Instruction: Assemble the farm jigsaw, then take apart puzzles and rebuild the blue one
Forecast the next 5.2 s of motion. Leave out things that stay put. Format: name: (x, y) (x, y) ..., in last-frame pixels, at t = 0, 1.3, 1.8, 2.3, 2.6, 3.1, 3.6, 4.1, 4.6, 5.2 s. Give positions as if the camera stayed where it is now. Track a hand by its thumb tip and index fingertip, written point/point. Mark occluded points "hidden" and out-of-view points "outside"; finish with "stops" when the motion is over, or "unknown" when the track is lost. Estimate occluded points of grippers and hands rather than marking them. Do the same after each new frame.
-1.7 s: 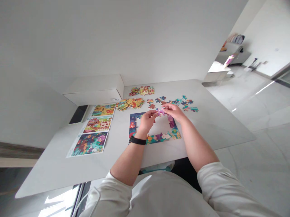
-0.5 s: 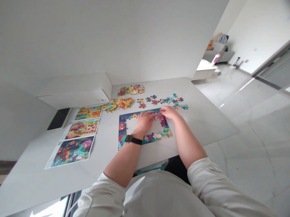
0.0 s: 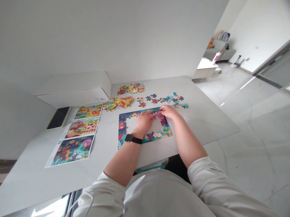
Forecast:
teal and pink puzzle piece: (177, 105) (177, 105) (177, 104) (177, 105) (174, 104) (146, 112) (146, 111) (145, 111) (146, 110) (154, 115)
left hand: (152, 118)/(156, 116) (155, 119)/(157, 115) (125, 103)/(133, 105) (121, 102)/(130, 105) (123, 102)/(130, 105) (143, 109)/(140, 109) (145, 111)/(142, 112) (143, 109)/(140, 110) (144, 108)/(142, 112) (154, 119)/(154, 114)
right hand: (159, 113)/(158, 111) (161, 110)/(160, 109) (177, 106)/(179, 101) (176, 106)/(180, 105) (173, 106)/(175, 103) (149, 109)/(150, 105) (148, 108)/(148, 106) (148, 109)/(150, 110) (150, 107)/(151, 107) (154, 111)/(155, 111)

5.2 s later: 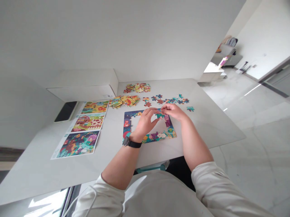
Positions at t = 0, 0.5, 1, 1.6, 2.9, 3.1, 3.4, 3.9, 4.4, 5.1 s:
teal and pink puzzle piece: (160, 115) (162, 121) (163, 122) (163, 122) (162, 122) (162, 122) (162, 122) (159, 122) stops
left hand: (160, 119)/(160, 114) (160, 123)/(163, 120) (161, 124)/(163, 122) (159, 124)/(161, 122) (159, 124)/(160, 119) (160, 124)/(161, 121) (159, 124)/(161, 120) (156, 124)/(159, 120) (157, 124)/(159, 119) (134, 108)/(128, 116)
right hand: (160, 111)/(161, 111) (167, 116)/(169, 116) (166, 121)/(168, 120) (166, 121)/(167, 119) (166, 122)/(167, 120) (165, 122)/(167, 120) (162, 122)/(166, 120) (161, 121)/(164, 118) (162, 119)/(164, 118) (167, 111)/(167, 112)

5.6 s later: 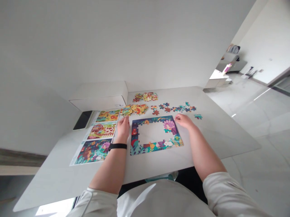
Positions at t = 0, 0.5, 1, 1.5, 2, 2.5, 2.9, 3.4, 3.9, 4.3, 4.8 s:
navy and orange puzzle piece: (175, 109) (175, 109) (175, 109) (175, 109) (175, 109) (174, 109) (173, 109) (167, 108) (151, 123) stops
left hand: (128, 116)/(127, 123) (126, 115)/(125, 123) (126, 116)/(125, 123) (126, 115)/(125, 123) (126, 115)/(126, 123) (126, 115)/(126, 123) (127, 115)/(127, 122) (133, 114)/(133, 120) (150, 125)/(147, 123) (151, 125)/(147, 126) (151, 125)/(148, 123)
right hand: (175, 120)/(175, 120) (177, 115)/(175, 114) (168, 113)/(167, 110) (176, 109)/(174, 107) (185, 114)/(182, 112) (175, 112)/(175, 110) (175, 112)/(174, 106) (166, 109)/(166, 104) (153, 124)/(151, 119) (154, 123)/(152, 121) (154, 123)/(154, 121)

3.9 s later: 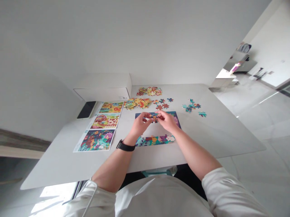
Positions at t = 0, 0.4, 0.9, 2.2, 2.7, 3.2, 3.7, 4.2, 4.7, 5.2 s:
left hand: (154, 119)/(150, 117) (155, 119)/(150, 120) (154, 119)/(151, 117) (152, 123)/(153, 118) (154, 126)/(157, 121) (154, 127)/(157, 122) (153, 126)/(157, 122) (151, 119)/(149, 125) (154, 122)/(147, 132) (156, 123)/(149, 133)
right hand: (156, 118)/(154, 113) (157, 117)/(156, 114) (157, 117)/(157, 115) (161, 120)/(158, 118) (159, 122)/(156, 120) (160, 121)/(157, 119) (159, 122)/(157, 119) (162, 114)/(160, 113) (175, 111)/(175, 108) (187, 113)/(188, 112)

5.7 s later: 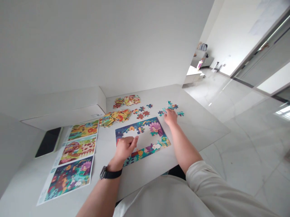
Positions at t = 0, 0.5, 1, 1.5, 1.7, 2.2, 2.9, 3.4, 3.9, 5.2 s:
teal and white puzzle piece: (167, 111) (167, 111) (167, 111) (167, 111) (165, 111) (166, 113) (167, 116) (155, 136) (148, 136) (150, 143)
dark teal leafy puzzle piece: (169, 113) (170, 114) (170, 117) hidden hidden hidden hidden (173, 119) stops
left hand: (138, 137)/(134, 148) (136, 137)/(134, 147) (133, 135)/(132, 145) (132, 134)/(132, 143) (125, 135)/(126, 145) (124, 145)/(124, 155) (138, 137)/(139, 144) (151, 136)/(148, 135) (147, 134)/(143, 135) (146, 149)/(149, 142)
right hand: (165, 114)/(164, 110) (171, 114)/(171, 112) (171, 120)/(170, 116) (161, 117)/(159, 112) (165, 114)/(162, 111) (167, 115)/(164, 111) (166, 115)/(166, 114) (154, 133)/(154, 128) (153, 133)/(150, 127) (155, 143)/(152, 141)

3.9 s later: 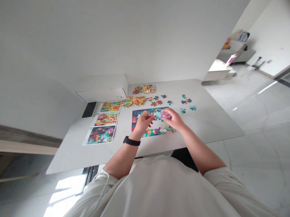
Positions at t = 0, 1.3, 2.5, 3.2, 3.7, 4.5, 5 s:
teal and white puzzle piece: (157, 115) (158, 125) stops
left hand: (156, 116)/(153, 118) (154, 130)/(157, 125) (156, 131)/(159, 129) (156, 132)/(158, 129) (156, 132)/(159, 129) (159, 133)/(160, 129) (138, 116)/(137, 116)
right hand: (162, 118)/(160, 112) (162, 128)/(160, 126) (163, 127)/(160, 127) (163, 130)/(160, 128) (169, 126)/(165, 123) (171, 127)/(168, 123) (177, 120)/(173, 119)

